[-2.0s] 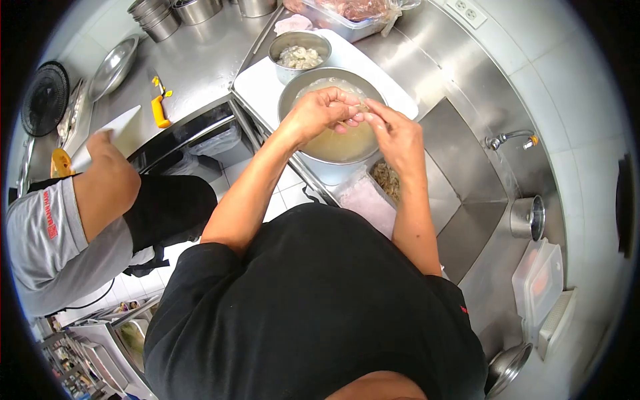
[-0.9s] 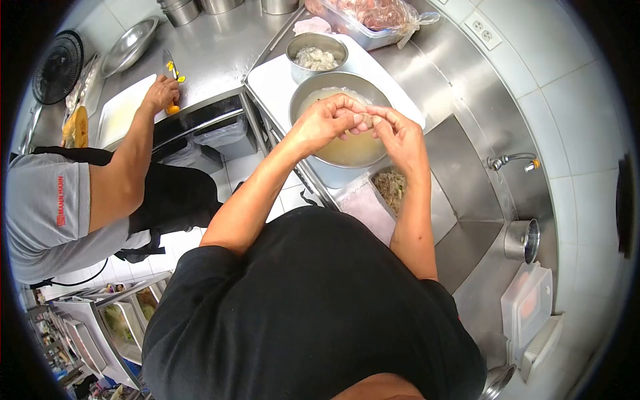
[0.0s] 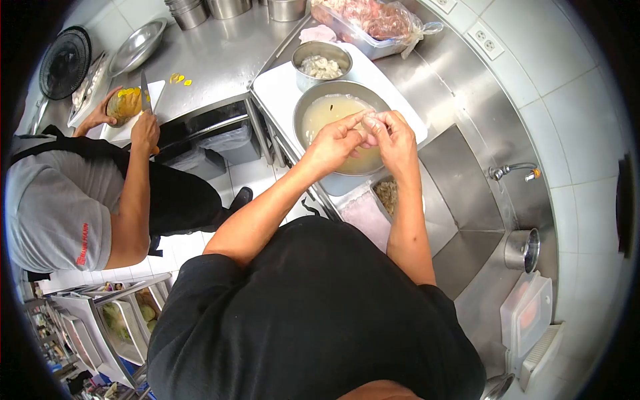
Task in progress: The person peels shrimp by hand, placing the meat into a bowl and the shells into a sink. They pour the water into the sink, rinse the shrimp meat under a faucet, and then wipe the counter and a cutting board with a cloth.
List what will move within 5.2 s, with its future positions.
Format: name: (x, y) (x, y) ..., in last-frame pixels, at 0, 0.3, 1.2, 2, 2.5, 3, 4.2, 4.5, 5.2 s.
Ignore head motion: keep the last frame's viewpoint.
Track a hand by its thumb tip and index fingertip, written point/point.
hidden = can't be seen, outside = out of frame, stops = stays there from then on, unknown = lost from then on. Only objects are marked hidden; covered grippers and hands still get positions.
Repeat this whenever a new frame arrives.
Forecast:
raw shrimp: hidden hidden hidden (361, 152) (354, 131) (370, 125) (367, 130) (372, 121) (371, 132)
left hand: (366, 132)/(371, 120) (364, 125)/(363, 126) (327, 54)/(327, 46) (350, 154)/(356, 149) (357, 128)/(362, 106) (368, 114)/(367, 118) (364, 129)/(362, 128) (361, 119)/(367, 113) (371, 124)/(371, 129)
right hand: (374, 122)/(374, 119) (368, 127)/(366, 129) (426, 186)/(428, 176) (396, 149)/(395, 137) (371, 135)/(367, 122) (380, 135)/(379, 126) (375, 133)/(369, 125) (378, 129)/(376, 120) (372, 143)/(374, 140)

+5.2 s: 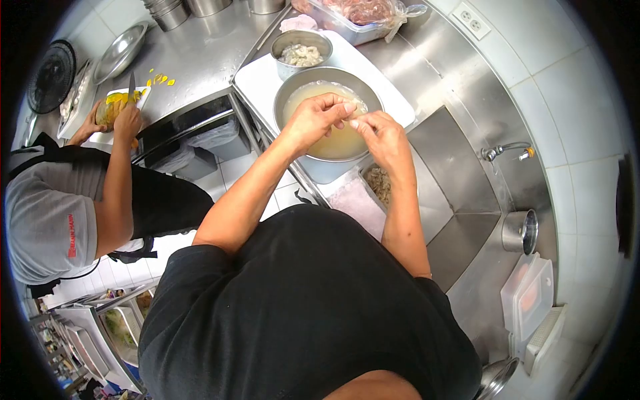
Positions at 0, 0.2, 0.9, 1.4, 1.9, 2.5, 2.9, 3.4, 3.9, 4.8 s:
raw shrimp: hidden hidden hidden hidden hidden hidden hidden hidden (329, 108) (351, 119)
left hand: (352, 107)/(353, 113) (350, 101)/(355, 109) (333, 125)/(341, 114) (352, 111)/(352, 118) (336, 105)/(337, 102) (334, 131)/(327, 121) (324, 126)/(325, 117) (340, 106)/(337, 99) (331, 111)/(330, 109) (348, 118)/(346, 117)
right hand: (354, 127)/(357, 124) (354, 128)/(356, 125) (415, 170)/(419, 167) (376, 124)/(378, 118) (356, 121)/(360, 117) (344, 80)/(350, 79) (333, 76)/(332, 67) (348, 114)/(349, 99) (400, 136)/(399, 128) (361, 119)/(358, 112)

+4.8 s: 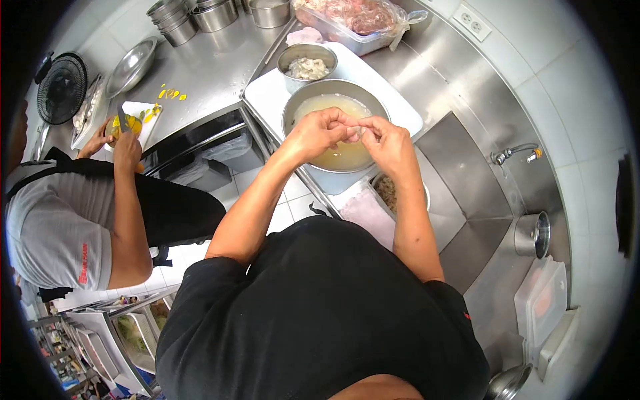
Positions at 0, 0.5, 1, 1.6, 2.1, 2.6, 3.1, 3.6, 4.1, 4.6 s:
large steel mixing bowl: (336, 128) (336, 128) (336, 128) (336, 128) (336, 128) (336, 128) (337, 127) (365, 139) (442, 205) (438, 222)
raw shrimp: (357, 130) (361, 125) (361, 127) (329, 80) hidden hidden hidden hidden hidden hidden
left hand: (353, 130)/(352, 129) (359, 135)/(361, 113) (358, 124)/(359, 123) (337, 78)/(335, 75) (341, 142)/(347, 123) (329, 155)/(337, 154) (324, 99)/(328, 96) (317, 104)/(323, 101) (348, 147)/(349, 133) (351, 151)/(352, 138)
right hand: (366, 130)/(364, 123) (365, 126)/(364, 123) (365, 127)/(365, 129) (414, 141)/(414, 137) (422, 146)/(422, 142) (358, 141)/(352, 139) (380, 121)/(385, 107) (408, 146)/(411, 133) (470, 218)/(473, 210) (462, 229)/(465, 221)

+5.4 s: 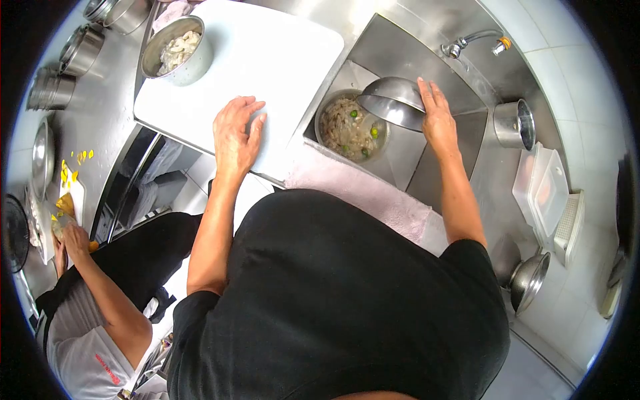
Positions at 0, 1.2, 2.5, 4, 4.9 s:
large steel mixing bowl: (394, 103) outside stops
small steel pot of peeled shrimp: (176, 51) (179, 55) (432, 85) (415, 106) (400, 97)
left hand: (262, 117)/(260, 104) (161, 72)/(167, 71) (435, 68)/(422, 69) (412, 84)/(403, 87) (389, 77)/(387, 79)
right hand: (436, 116)/(420, 80) (392, 34)/(416, 33) (430, 70)/(426, 70) (406, 107)/(399, 98) (395, 95)/(396, 73)

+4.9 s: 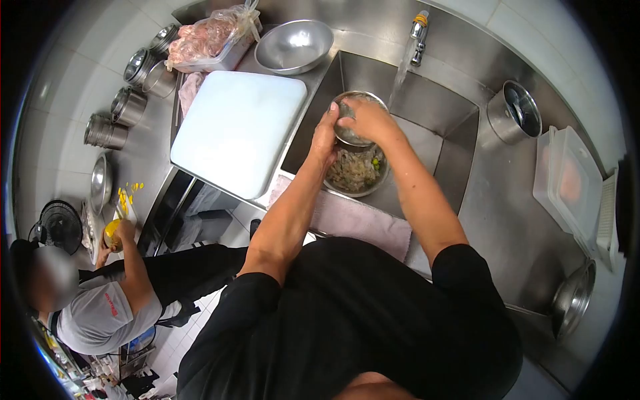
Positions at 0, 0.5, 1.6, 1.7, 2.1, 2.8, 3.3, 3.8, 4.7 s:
small steel pot of peeled shrimp: (358, 119) (336, 97) (367, 109) (384, 120) (408, 115) (369, 134) (354, 124) (347, 98) (351, 85)
left hand: (333, 105)/(345, 107) (325, 81)/(316, 77) (345, 89)/(353, 94) (361, 99)/(372, 105) (389, 94)/(393, 100) (351, 115)/(357, 121) (329, 108)/(341, 109) (321, 80)/(323, 80) (370, 89)/(353, 67)
right hand: (347, 119)/(347, 99) (318, 91)/(323, 87) (351, 109)/(352, 108) (369, 107)/(369, 110) (397, 123)/(395, 113) (370, 138)/(359, 124) (345, 123)/(344, 112) (325, 95)/(332, 88) (349, 77)/(337, 74)

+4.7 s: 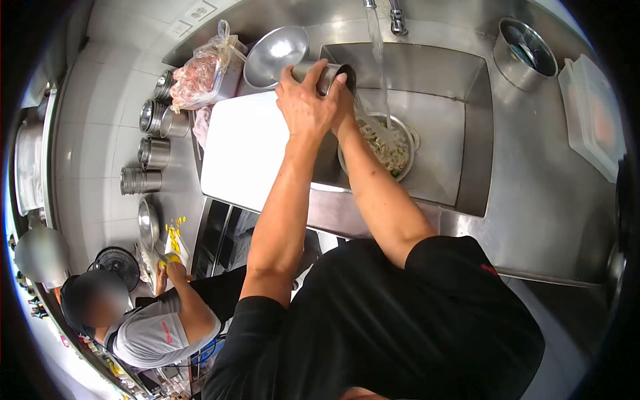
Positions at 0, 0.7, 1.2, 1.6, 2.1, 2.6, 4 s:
small steel pot of peeled shrimp: (326, 82) (274, 121) (234, 137) (237, 138) (236, 138) (236, 138) (324, 88)
left hand: (345, 80)/(323, 64) (248, 119)/(264, 115) (218, 164)/(220, 160) (234, 163)/(231, 161) (233, 166)/(229, 160) (228, 163)/(227, 160) (334, 95)/(306, 66)
right hand: (325, 73)/(315, 75) (258, 112)/(256, 103) (369, 129)/(370, 126) (368, 130)/(371, 129) (341, 109)/(346, 109) (250, 149)/(242, 134) (302, 88)/(307, 75)

